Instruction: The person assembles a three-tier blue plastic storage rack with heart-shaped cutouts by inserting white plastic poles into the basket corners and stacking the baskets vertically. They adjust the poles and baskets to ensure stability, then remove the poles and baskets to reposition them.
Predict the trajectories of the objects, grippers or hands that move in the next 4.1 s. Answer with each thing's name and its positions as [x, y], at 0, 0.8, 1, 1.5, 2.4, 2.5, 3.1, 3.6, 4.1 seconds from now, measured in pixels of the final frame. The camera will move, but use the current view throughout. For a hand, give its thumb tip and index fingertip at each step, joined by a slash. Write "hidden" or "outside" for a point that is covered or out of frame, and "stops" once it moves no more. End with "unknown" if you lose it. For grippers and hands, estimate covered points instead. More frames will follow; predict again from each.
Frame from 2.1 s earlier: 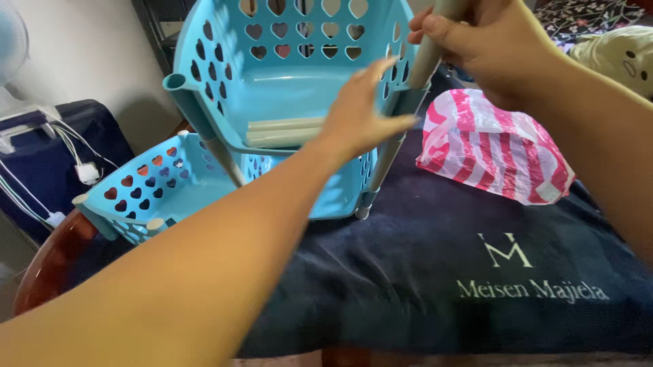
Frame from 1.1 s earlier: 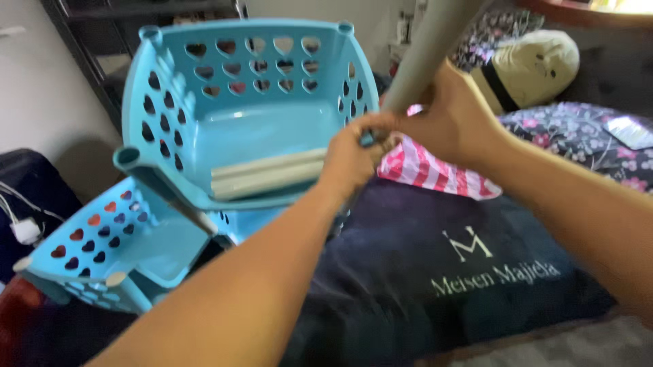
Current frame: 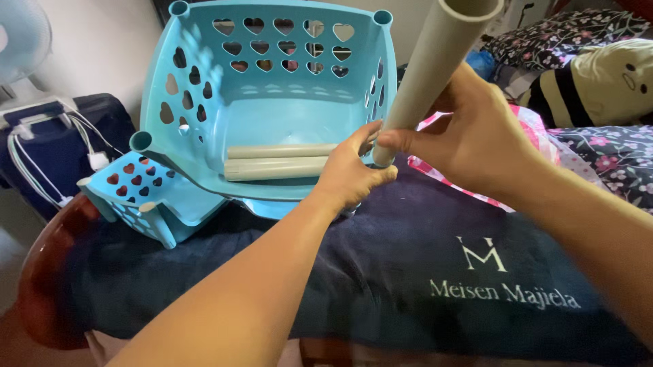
blue plastic basket rack with heart cutouts: [270, 107] [274, 118] [275, 119] [280, 117] [258, 144] [260, 148] [262, 158] [260, 160] [251, 164]
white plastic pole: [431, 73] [437, 76] [435, 76] [442, 85] [416, 32] [413, 31] [398, 33] [401, 41] [415, 23]
left hand: [395, 178]/[379, 124] [399, 178]/[389, 124] [401, 177]/[390, 122] [405, 179]/[395, 121] [388, 246]/[376, 181] [386, 256]/[373, 192] [387, 268]/[375, 198] [410, 232]/[370, 195] [399, 142]/[359, 107]
right hand: [387, 145]/[400, 89] [445, 113]/[422, 66] [416, 107]/[414, 52] [427, 127]/[413, 87] [442, 45]/[445, 21] [433, 46]/[435, 26] [424, 30]/[423, 19] [414, 34]/[416, 26] [410, 56]/[410, 33]

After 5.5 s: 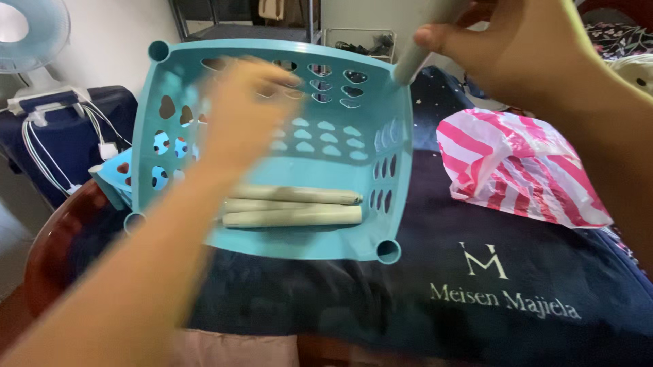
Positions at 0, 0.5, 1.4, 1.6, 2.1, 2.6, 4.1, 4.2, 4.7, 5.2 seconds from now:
blue plastic basket rack with heart cutouts: [278, 151] [283, 146] [272, 143] [266, 144] [260, 143] [259, 149] [251, 148] [251, 147] [249, 150] [261, 146]
white plastic pole: [431, 29] [413, 38] [88, 236] outside outside [57, 267] outside outside outside outside
left hand: [298, 115]/[286, 94] [175, 124]/[177, 109] [178, 116]/[185, 112] [176, 112]/[185, 105] [190, 106]/[195, 96] [197, 110]/[199, 98] [194, 110]/[197, 98] [195, 111]/[199, 100] [192, 111]/[197, 100] [201, 102]/[205, 92]
right hand: [428, 36]/[439, 24] [416, 52]/[416, 36] [31, 284]/[72, 216] outside outside/[9, 261] [12, 321]/[81, 274] outside/[1, 285] outside/[6, 287] outside outside

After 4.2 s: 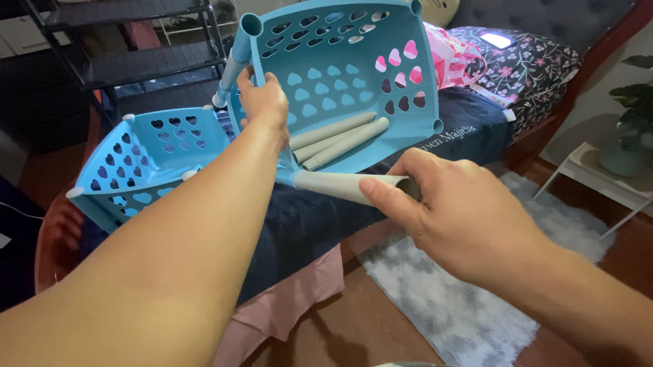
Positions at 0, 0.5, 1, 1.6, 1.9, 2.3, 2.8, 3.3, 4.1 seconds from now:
white plastic pole: [352, 188] [353, 188] [391, 134] outside outside outside [350, 60] [365, 68] outside
left hand: [270, 77]/[250, 70] [270, 77]/[251, 70] [266, 68]/[248, 62] [275, 74]/[253, 66] [278, 77]/[255, 68] [281, 81]/[252, 67] [284, 83]/[254, 69] stops
right hand: [368, 191]/[397, 193] [362, 203]/[404, 194] [423, 139]/[431, 111] outside outside outside [423, 86]/[407, 103] [416, 130]/[397, 136] outside

